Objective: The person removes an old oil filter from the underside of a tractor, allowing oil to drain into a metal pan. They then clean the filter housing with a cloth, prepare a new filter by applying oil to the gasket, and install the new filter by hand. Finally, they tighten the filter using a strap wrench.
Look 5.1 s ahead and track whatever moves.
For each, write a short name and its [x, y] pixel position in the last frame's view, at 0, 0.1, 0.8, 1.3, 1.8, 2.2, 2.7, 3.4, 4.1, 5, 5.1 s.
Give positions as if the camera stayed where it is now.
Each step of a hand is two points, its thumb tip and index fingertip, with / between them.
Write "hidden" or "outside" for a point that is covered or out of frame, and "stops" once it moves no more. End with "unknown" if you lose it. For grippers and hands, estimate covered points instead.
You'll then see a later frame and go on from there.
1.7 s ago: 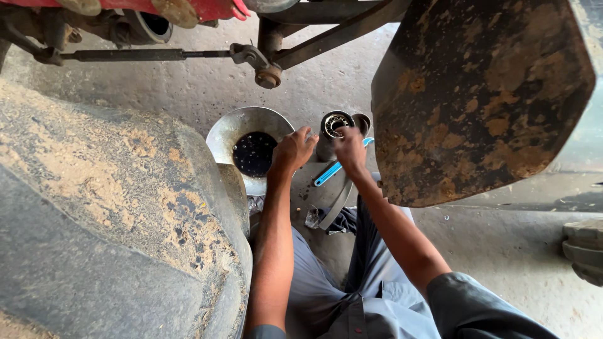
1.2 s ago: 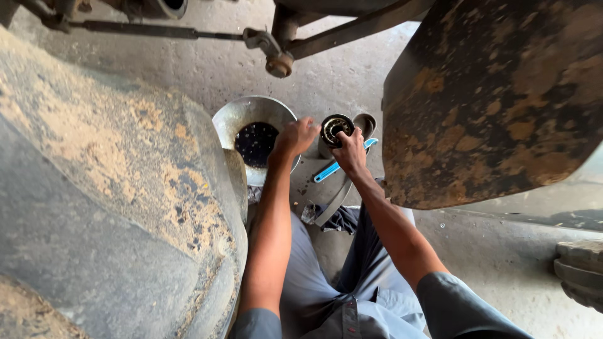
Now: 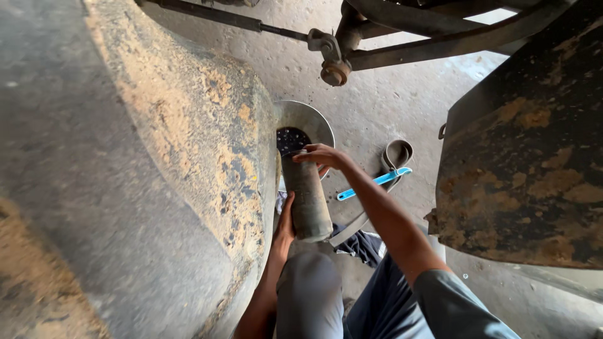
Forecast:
old grey oil filter: [306, 196] [305, 194] [293, 162] [288, 146] stops
light grey cleaning rag: hidden hidden hidden hidden hidden hidden hidden [275, 198] [282, 222] [370, 205] [369, 196]
left hand: [290, 194]/[299, 192] [287, 191]/[299, 189] [273, 160]/[295, 155] [273, 149]/[290, 145] [271, 183]/[261, 179] [289, 196]/[280, 188] [292, 185]/[285, 184] [287, 213]/[282, 206] [294, 211]/[290, 217] [384, 200]/[385, 190] [383, 196]/[389, 188]
right hand: [296, 158]/[302, 152] [291, 159]/[301, 147] [286, 167]/[303, 153] [273, 144]/[291, 125] [310, 155]/[317, 149] [317, 165]/[320, 159] [314, 187]/[313, 178] [395, 232]/[395, 219] [382, 241]/[381, 232] [386, 218]/[378, 203] [392, 213]/[382, 202]

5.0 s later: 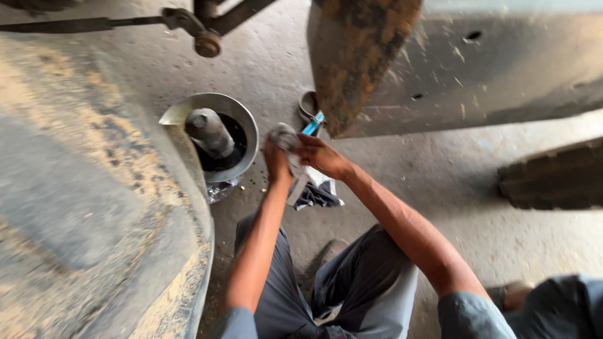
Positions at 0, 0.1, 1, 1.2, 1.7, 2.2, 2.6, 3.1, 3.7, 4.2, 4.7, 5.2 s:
light grey cleaning rag: [286, 146] [283, 140] [325, 133] [344, 152] [324, 164] [343, 144] [293, 126] [318, 158] [304, 178] [289, 132] [309, 164] [294, 135]
left hand: [289, 134]/[290, 129] [289, 133]/[294, 127] [336, 137]/[336, 125] [360, 160]/[366, 154] [345, 129]/[359, 125] [326, 144]/[325, 134] [302, 135]/[294, 121] [326, 160]/[321, 150] [297, 135]/[304, 133] [298, 129]/[297, 136] [318, 162]/[311, 151] [298, 131]/[278, 122]
right hand: [304, 151]/[294, 143] [307, 145]/[297, 141] [321, 137]/[319, 137] [323, 151]/[336, 134] [331, 133]/[325, 131] [321, 149]/[319, 138] [301, 139]/[290, 142] [321, 139]/[311, 137] [311, 154]/[311, 118] [296, 172]/[285, 149] [310, 134]/[308, 122] [298, 146]/[292, 126]

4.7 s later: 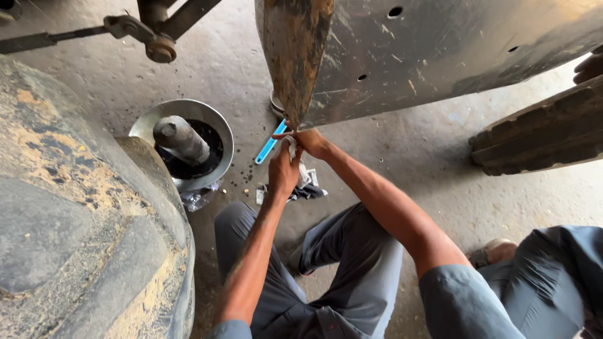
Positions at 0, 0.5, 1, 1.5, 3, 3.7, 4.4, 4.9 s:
light grey cleaning rag: [293, 153] [273, 127] [289, 152] [301, 144] [290, 98] [300, 100] [308, 106] [298, 124]
left hand: [301, 150]/[292, 140] [276, 122]/[255, 116] [281, 140]/[264, 125] [294, 145]/[297, 130] [262, 99]/[272, 96] [313, 118]/[316, 106] [320, 114]/[320, 102] [268, 117]/[276, 118]
right hand: [289, 124]/[286, 111] [278, 137]/[269, 118] [279, 127]/[271, 123] [292, 123]/[289, 112] [314, 67]/[310, 60] [260, 122]/[266, 103] [268, 119]/[264, 102] [281, 117]/[269, 108]

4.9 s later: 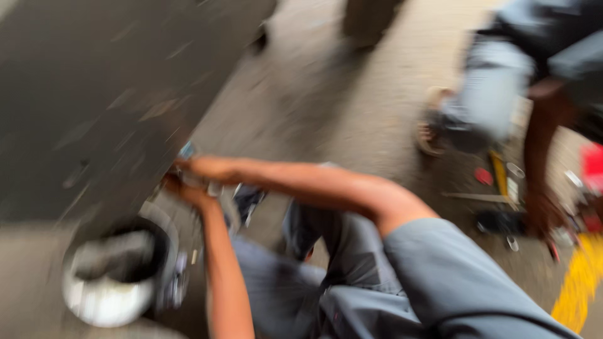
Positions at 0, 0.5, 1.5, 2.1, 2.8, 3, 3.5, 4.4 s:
light grey cleaning rag: [201, 155] [209, 174] [227, 187] [183, 170] [101, 266] outside outside hidden
left hand: [171, 171]/[179, 165] [191, 168]/[189, 161] [230, 197]/[220, 191] [196, 190]/[173, 178] [127, 254]/[109, 248] [109, 265]/[100, 256] [105, 268]/[100, 258] [120, 265]/[117, 254]
right hand: [177, 167]/[162, 166] [214, 189]/[198, 168] [204, 163]/[208, 155] [192, 169]/[190, 172] [109, 261]/[88, 261] outside outside outside

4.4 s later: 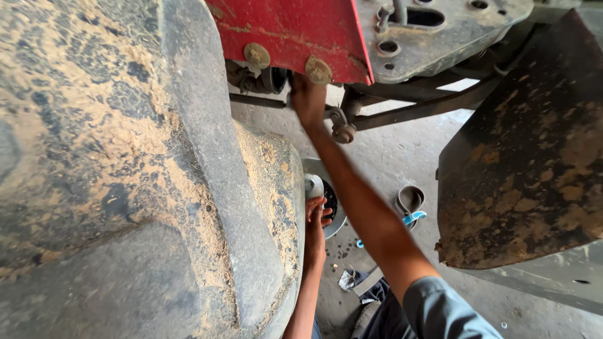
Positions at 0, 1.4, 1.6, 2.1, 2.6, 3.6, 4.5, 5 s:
light grey cleaning rag: hidden [365, 222] [391, 255] [376, 234] [391, 244] [383, 267] [384, 256] [390, 266]
left hand: [316, 206]/[320, 198] [387, 227]/[385, 220] [419, 272]/[412, 253] [399, 238]/[395, 234] [404, 243]/[411, 220] [408, 261]/[416, 252] [403, 263]/[407, 252] outside
right hand: [296, 79]/[295, 77] [409, 265]/[439, 249] [410, 268]/[442, 253] [397, 301]/[392, 282] [439, 288]/[410, 255] [416, 296]/[397, 298] outside outside

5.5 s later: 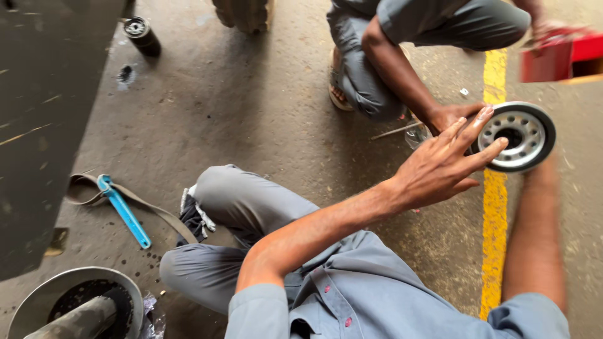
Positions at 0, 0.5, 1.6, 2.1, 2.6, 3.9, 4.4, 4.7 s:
new black oil filter: [512, 137] [430, 136] outside outside outside outside outside outside
left hand: [476, 187]/[505, 142] [408, 170]/[382, 134] outside/[133, 305] outside outside [126, 331]/outside [124, 330]/outside [132, 325]/outside
right hand: [575, 99]/[556, 93] [511, 129]/[499, 116] outside/[122, 335] [108, 279]/[110, 284] [124, 270]/[128, 269] outside [99, 309]/outside outside

